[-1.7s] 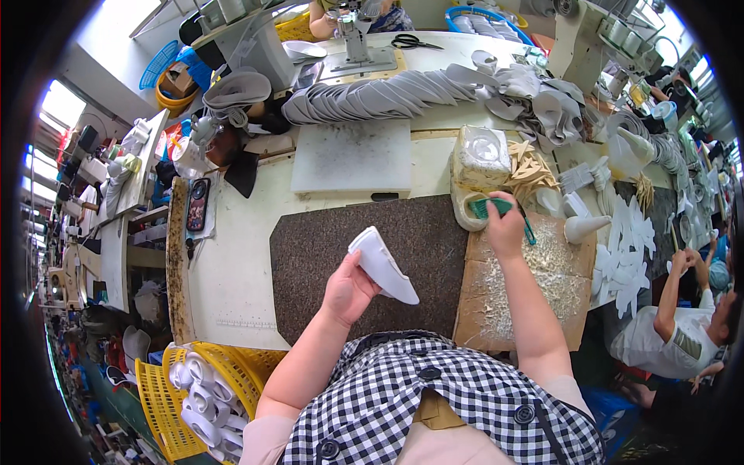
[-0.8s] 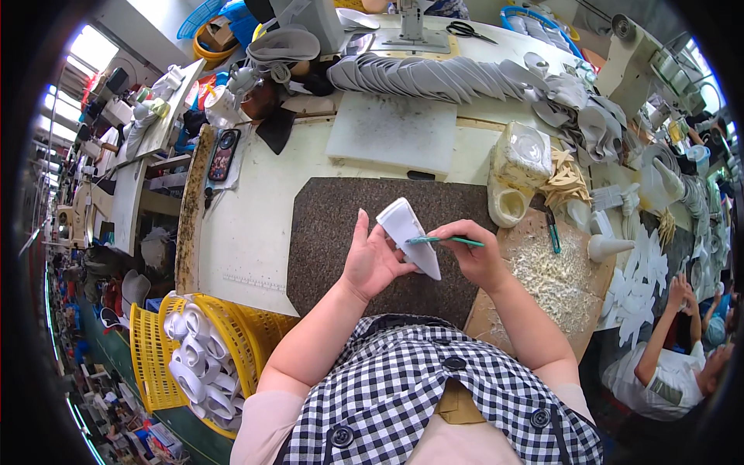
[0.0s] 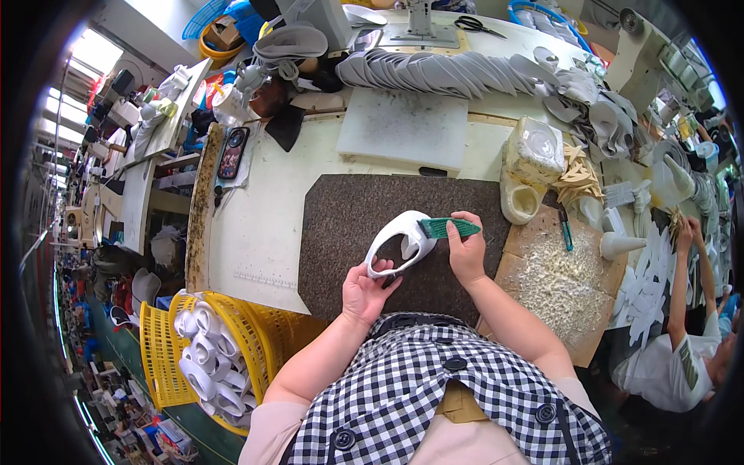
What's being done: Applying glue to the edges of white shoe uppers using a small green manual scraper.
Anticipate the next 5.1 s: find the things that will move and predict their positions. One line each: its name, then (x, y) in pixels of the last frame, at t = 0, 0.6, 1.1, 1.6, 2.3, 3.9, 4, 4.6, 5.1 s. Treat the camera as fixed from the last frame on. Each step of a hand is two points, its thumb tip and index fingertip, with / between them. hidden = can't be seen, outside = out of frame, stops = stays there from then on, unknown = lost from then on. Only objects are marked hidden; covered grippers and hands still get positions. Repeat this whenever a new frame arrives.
green glue scraper: (449, 228) (412, 230) (435, 222) (438, 237) (443, 248) (402, 234) (399, 234) (497, 323) (583, 305)
left hand: (362, 265)/(374, 259) (378, 269)/(390, 263) (380, 271)/(391, 265) (379, 271)/(388, 264) (378, 265)/(391, 261) (182, 327)/(186, 326) (183, 319)/(190, 320) (405, 269)/(400, 277) (494, 304)/(523, 264)
right hand: (449, 224)/(455, 216) (414, 225)/(413, 215) (437, 222)/(434, 215) (448, 231)/(450, 224) (444, 249)/(445, 242) (411, 232)/(412, 223) (409, 233)/(411, 224) (504, 324)/(512, 317) (582, 303)/(585, 295)

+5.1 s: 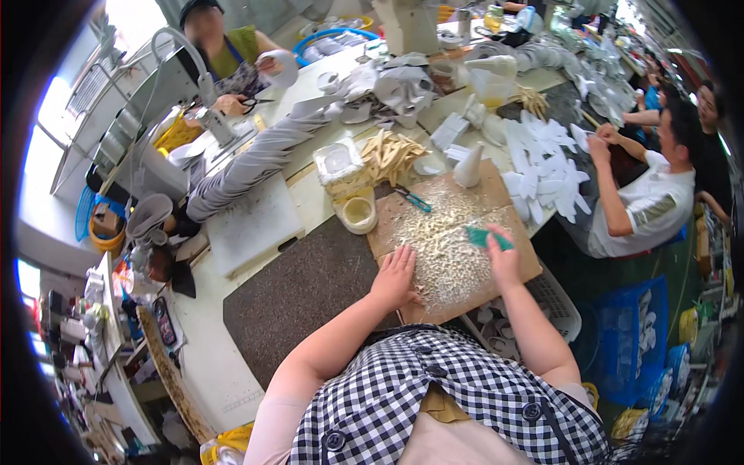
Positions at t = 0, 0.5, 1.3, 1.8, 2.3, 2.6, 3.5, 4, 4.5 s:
green glue scraper: (488, 238) (434, 296) (483, 296) (391, 228) (381, 239) (399, 221) (400, 228) (398, 234) (385, 259)
left hand: (416, 299)/(412, 252) (414, 301)/(409, 255) (415, 272)/(407, 240) (364, 166)/(359, 150) (371, 165)/(358, 146) (371, 165)/(357, 146) unknown
right hand: (485, 238)/(484, 230) (446, 302)/(445, 293) (484, 297)/(483, 289) (390, 234)/(379, 228) (383, 247)/(377, 244) (394, 229)/(384, 226) (399, 226)/(401, 220) (395, 232)/(398, 226) (387, 255)/(383, 247)

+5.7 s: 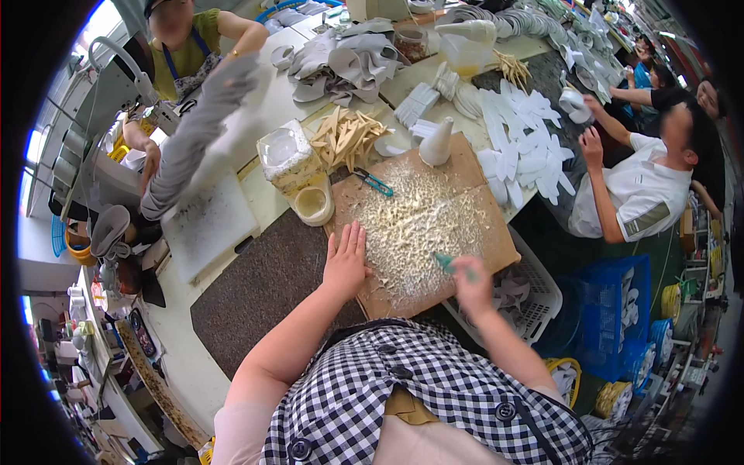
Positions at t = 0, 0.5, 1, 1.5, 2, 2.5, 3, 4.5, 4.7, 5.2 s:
green glue scraper: (455, 266) (477, 270) (475, 255) (346, 271) (242, 398) hidden hidden hidden outside outside
yellow oval basket of loose white shoe uppers: (207, 453) (207, 453) (207, 453) (207, 453) (207, 453) outside outside outside outside outside
left hand: (368, 270)/(359, 230) (367, 271)/(358, 241) (352, 248)/(337, 222) (264, 389)/(282, 389) outside outside outside outside outside (451, 416)/(466, 412)
right hand: (459, 266)/(457, 263) (477, 268)/(476, 263) (471, 257)/(470, 253) (332, 258)/(338, 263) (227, 406)/(230, 404) (221, 407)/(222, 400) (229, 418)/(229, 409) outside outside outside

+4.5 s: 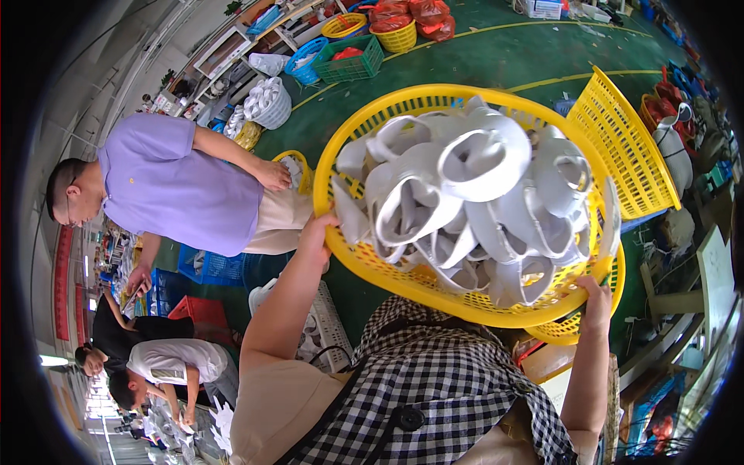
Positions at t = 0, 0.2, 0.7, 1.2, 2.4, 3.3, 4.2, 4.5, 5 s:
green glue scraper: hidden (568, 233) (504, 216) (459, 206) (518, 418) (512, 430) (513, 427) (513, 426) (516, 416)
white shoe upper: (484, 157) (404, 153) (342, 192) (334, 198) hidden hidden hidden hidden hidden
yellow oval basket of loose white shoe uppers: (465, 206) (425, 196) (373, 216) (359, 215) (395, 184) stops
bunch of white shoe uppers: hidden hidden (503, 189) (503, 189) (518, 216) (513, 228) (516, 241) (507, 249) (514, 229)
left hand: (335, 222)/(337, 202) (310, 244)/(312, 227) (319, 302)/(310, 291) (315, 297)/(321, 292) (499, 225)/(503, 205) (501, 214)/(511, 211) (507, 229)/(519, 235) (506, 236)/(516, 241) (508, 219)/(522, 219)
right hand: (582, 279)/(581, 269) (544, 238)/(543, 228) (467, 201)/(474, 196) (453, 202)/(461, 198) (499, 415)/(518, 421) (493, 427)/(512, 432) (495, 424)/(513, 429) (496, 422)/(514, 428) (500, 416)/(518, 420)

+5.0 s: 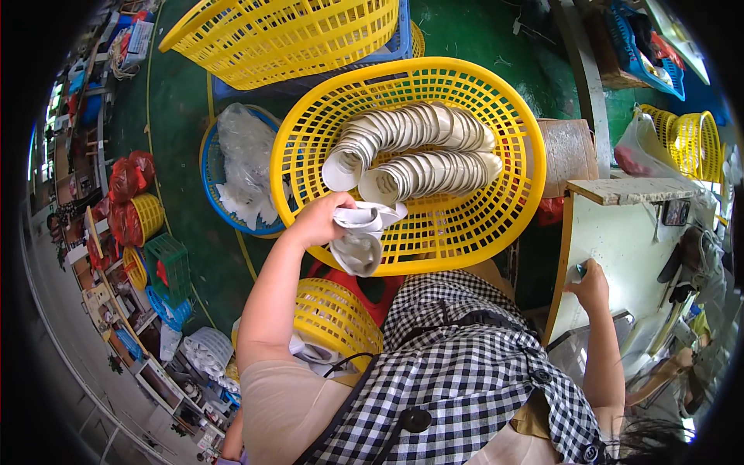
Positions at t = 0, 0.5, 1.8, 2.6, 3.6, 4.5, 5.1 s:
green glue scraper: (580, 271) hidden (553, 283) (576, 362) (573, 395) (555, 440) (541, 434)
bunch of white shoe uppers: (364, 232) (512, 255) (631, 319) stops
white shoe upper: hidden hidden (457, 280) (555, 375) (585, 388) (589, 418) (578, 419)
left hand: (350, 230)/(353, 207) (499, 255)/(514, 222) (420, 284)/(443, 262) (534, 398)/(545, 384) (581, 403)/(591, 400) (613, 404)/(617, 404) (595, 416)/(608, 414)
right hand: (569, 291)/(585, 272) (557, 281)/(575, 263) (539, 291)/(556, 272) (571, 363)/(580, 361) (591, 387)/(582, 377) (550, 443)/(557, 426) (559, 436)/(561, 416)

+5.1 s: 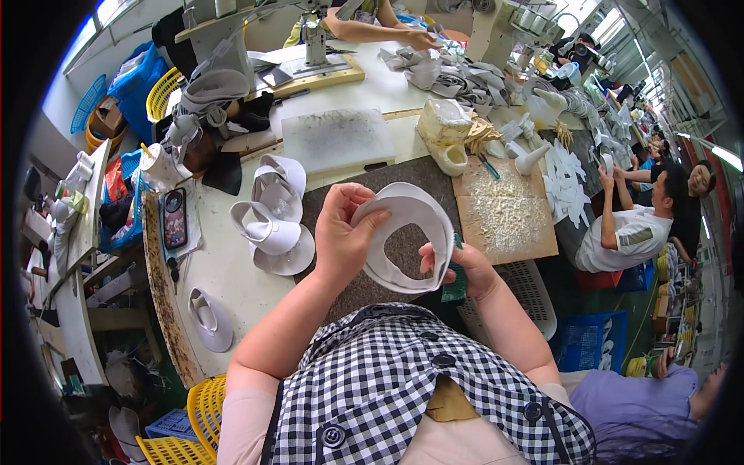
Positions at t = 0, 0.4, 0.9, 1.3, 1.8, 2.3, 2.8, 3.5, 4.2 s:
green glue scraper: (455, 274) (468, 237) (491, 266) (485, 278) (505, 284) (491, 283) (494, 288) (464, 297) (423, 290)
white shoe upper: (405, 237) (436, 193) (433, 208) (436, 241) (492, 237) (453, 238) (457, 238) (434, 292) (402, 289)
left hand: (382, 215)/(367, 196) (385, 225)/(370, 196) (429, 253)/(442, 248) (445, 281)/(457, 269) (399, 252)/(398, 247) (448, 281)/(439, 270) (440, 274)/(443, 260) (425, 298)/(426, 291) (402, 292)/(408, 287)
right hand: (453, 237)/(422, 249) (447, 232)/(441, 218) (471, 261)/(470, 246) (473, 278)/(469, 269) (491, 280)/(490, 276) (467, 288)/(467, 282) (474, 291)/(470, 282) (456, 301)/(455, 294) (420, 296)/(420, 287)

